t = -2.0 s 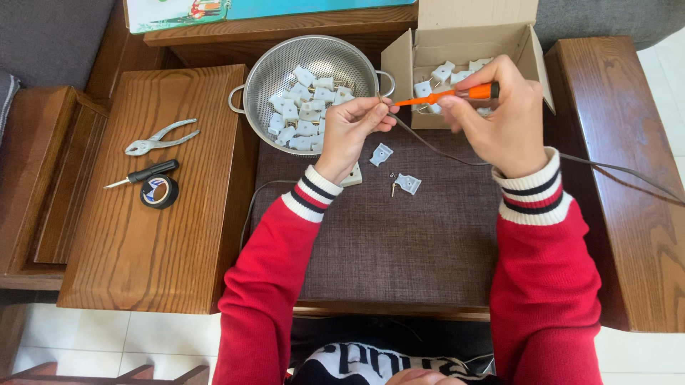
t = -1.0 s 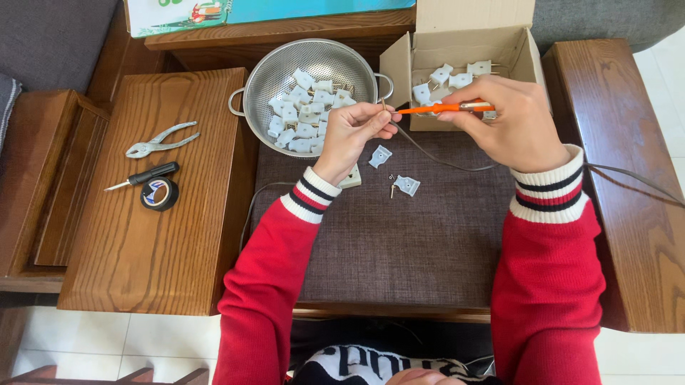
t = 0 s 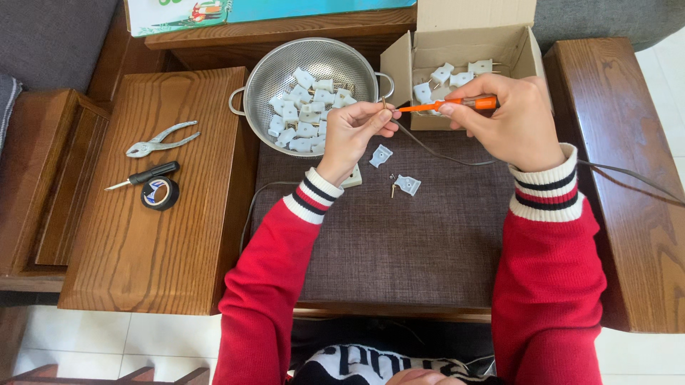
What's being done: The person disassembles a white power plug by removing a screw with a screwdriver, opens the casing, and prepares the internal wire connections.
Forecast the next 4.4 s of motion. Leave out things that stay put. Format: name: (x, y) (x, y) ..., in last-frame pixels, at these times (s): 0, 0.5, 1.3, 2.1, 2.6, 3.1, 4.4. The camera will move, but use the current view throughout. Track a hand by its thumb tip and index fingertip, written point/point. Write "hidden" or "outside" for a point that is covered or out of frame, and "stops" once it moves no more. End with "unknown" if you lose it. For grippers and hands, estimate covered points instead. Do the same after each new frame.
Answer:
orange screwdriver: (444, 105) (424, 119) (354, 202) stops
dark power cord: (460, 161) (458, 154) (509, 160) (532, 159) (532, 161) (533, 166) (539, 175)
left hand: (389, 114)/(394, 108) (374, 97)/(380, 90) (379, 98)/(383, 89) (391, 109)/(389, 99) (390, 108)/(385, 95) (392, 114)/(385, 92) (402, 118)/(404, 112)
right hand: (444, 106)/(451, 103) (430, 124)/(421, 112) (389, 124)/(388, 115) (399, 117)/(398, 112) (398, 124)/(395, 113) (403, 125)/(397, 111) (410, 114)/(406, 104)

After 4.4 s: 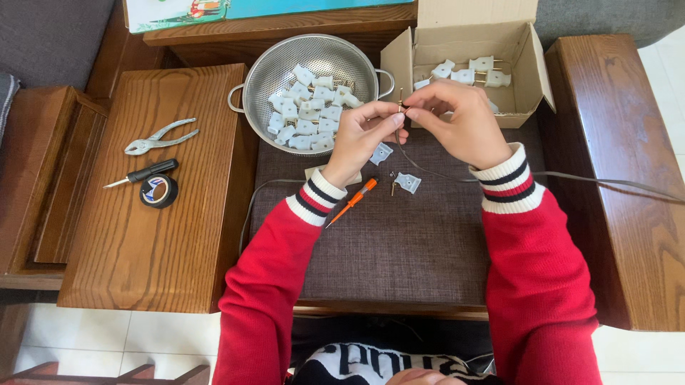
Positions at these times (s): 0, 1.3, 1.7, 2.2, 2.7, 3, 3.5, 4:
right hand: (411, 111)/(407, 101) (417, 110)/(411, 108) (414, 108)/(410, 109) (418, 110)/(414, 117) (416, 110)/(414, 118) (417, 110)/(413, 119) (415, 105)/(414, 121) (415, 104)/(416, 112)

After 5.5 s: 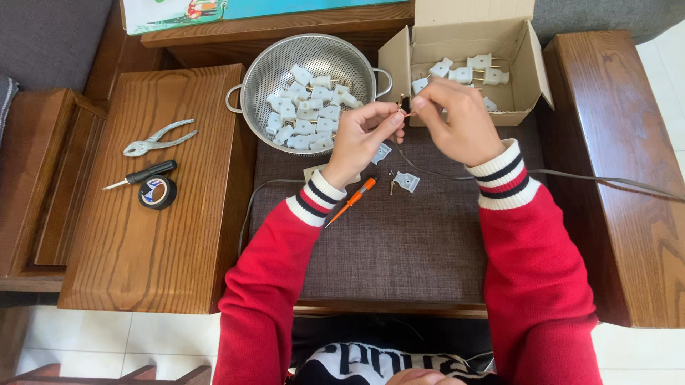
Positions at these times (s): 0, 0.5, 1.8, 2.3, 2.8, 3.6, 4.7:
dark power cord: (541, 171) (542, 170) (541, 160) (560, 158) (567, 152) (543, 143) (546, 132)
brass plug pin: (392, 187) (392, 187) (392, 187) (392, 187) (387, 158) (377, 89) (395, 122)
left hand: (401, 115)/(403, 111) (400, 113)/(402, 110) (408, 147)/(406, 138) (398, 180)/(393, 173) (393, 186)/(396, 181) (371, 90)/(383, 82) (393, 116)/(400, 115)
right hand: (417, 99)/(416, 111) (415, 106)/(413, 104) (403, 149)/(401, 152) (429, 133)/(426, 129) (424, 137)/(424, 134) (393, 126)/(393, 125) (409, 121)/(409, 122)

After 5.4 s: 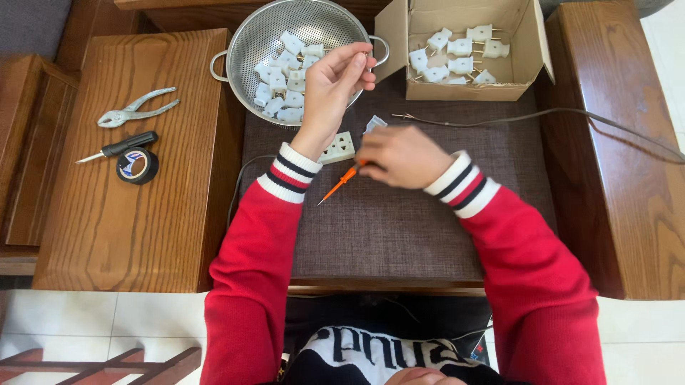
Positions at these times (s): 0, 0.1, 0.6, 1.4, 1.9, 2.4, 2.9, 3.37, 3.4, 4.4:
orange screwdriver: (345, 179) (345, 179) (401, 106) (429, 60) (423, 71) (420, 69) (435, 67) stops
brass plug pin: (366, 55) (366, 54) (355, 46) (367, 60) (365, 58) (367, 57) (381, 69) stops
left hand: (364, 58)/(372, 49) (365, 59)/(370, 48) (357, 55)/(361, 43) (370, 65)/(375, 54) (367, 62)/(370, 51) (368, 62)/(372, 52) (378, 72)/(381, 64) stops
right hand: (361, 167)/(365, 158) (361, 175)/(361, 163) (415, 99)/(411, 98) (456, 55)/(450, 55) (449, 61)/(438, 69) (451, 58)/(438, 63) (459, 52)/(460, 48) (464, 48)/(461, 46) (466, 47)/(459, 48) (461, 50)/(462, 49)

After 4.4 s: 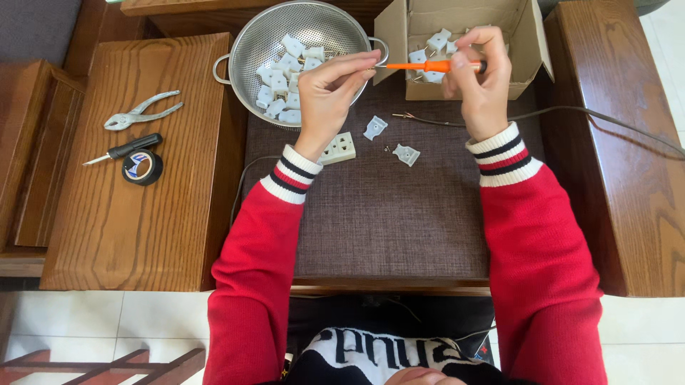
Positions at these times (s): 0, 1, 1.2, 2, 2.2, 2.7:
orange screwdriver: (432, 66) (433, 66) (433, 67) (388, 173) stops
brass plug pin: (376, 66) (376, 67) (377, 68) (362, 54) (366, 57) (376, 63)
left hand: (372, 70)/(375, 63) (372, 71)/(377, 65) (373, 71)/(377, 65) (363, 62)/(364, 45) (366, 63)/(366, 44) (373, 69)/(376, 56)
right hand: (458, 50)/(459, 49) (453, 56)/(456, 61) (451, 58)/(455, 60) (386, 122)/(399, 121) (409, 117)/(426, 114) (406, 105)/(408, 105)

